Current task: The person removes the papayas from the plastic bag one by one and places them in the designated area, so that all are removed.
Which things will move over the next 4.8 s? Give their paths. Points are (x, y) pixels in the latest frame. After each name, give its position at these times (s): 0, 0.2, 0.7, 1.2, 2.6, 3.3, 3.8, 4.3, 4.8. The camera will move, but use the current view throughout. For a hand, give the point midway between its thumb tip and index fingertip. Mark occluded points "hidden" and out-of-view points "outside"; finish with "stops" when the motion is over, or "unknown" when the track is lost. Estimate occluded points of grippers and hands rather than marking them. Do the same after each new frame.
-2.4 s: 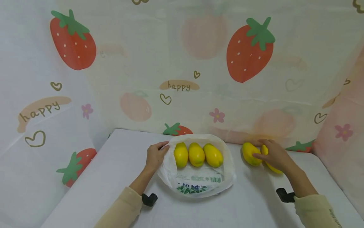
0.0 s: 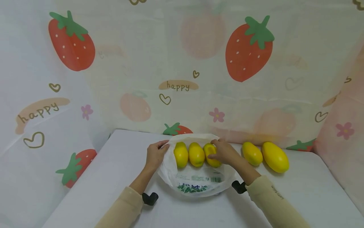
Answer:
yellow papaya: (213, 155) (213, 155) (212, 155) (212, 156) (213, 155) (218, 151) (226, 147) (236, 141) (249, 138)
right hand: (206, 148) (205, 149) (205, 150) (205, 151) (208, 150) (213, 146) (221, 142) (230, 137) (241, 133)

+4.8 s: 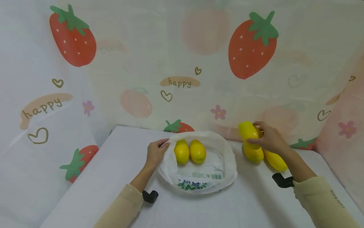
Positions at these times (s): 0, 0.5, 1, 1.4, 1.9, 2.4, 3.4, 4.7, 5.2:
yellow papaya: (250, 136) (267, 130) (279, 132) (285, 135) (290, 139) (294, 143) (301, 150) (297, 159) (296, 162)
right hand: (242, 131) (259, 126) (271, 128) (276, 131) (281, 134) (284, 137) (291, 144) (285, 151) (286, 154)

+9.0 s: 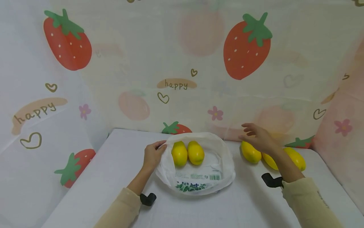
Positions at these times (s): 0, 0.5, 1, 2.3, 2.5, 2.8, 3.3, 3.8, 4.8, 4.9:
right hand: (233, 130) (222, 132) (215, 134) (195, 145) (194, 147) stops

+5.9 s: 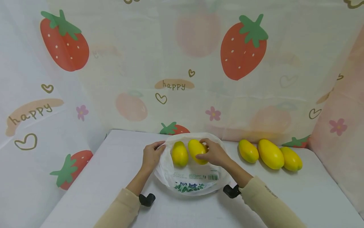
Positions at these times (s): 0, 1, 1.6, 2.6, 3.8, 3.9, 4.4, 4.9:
yellow papaya: (198, 152) (206, 148) (212, 148) (231, 148) (249, 152) (251, 152) (259, 155) (266, 160)
right hand: (195, 146) (202, 144) (208, 143) (226, 144) (243, 148) (244, 148) (251, 151) (258, 155)

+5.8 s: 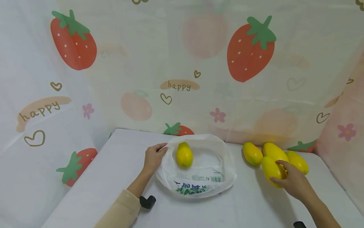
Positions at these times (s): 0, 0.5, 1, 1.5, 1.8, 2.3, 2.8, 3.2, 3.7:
right hand: (264, 166) (264, 170) (261, 170) (262, 170) (264, 169) (265, 160) (249, 151) (232, 145) (219, 142)

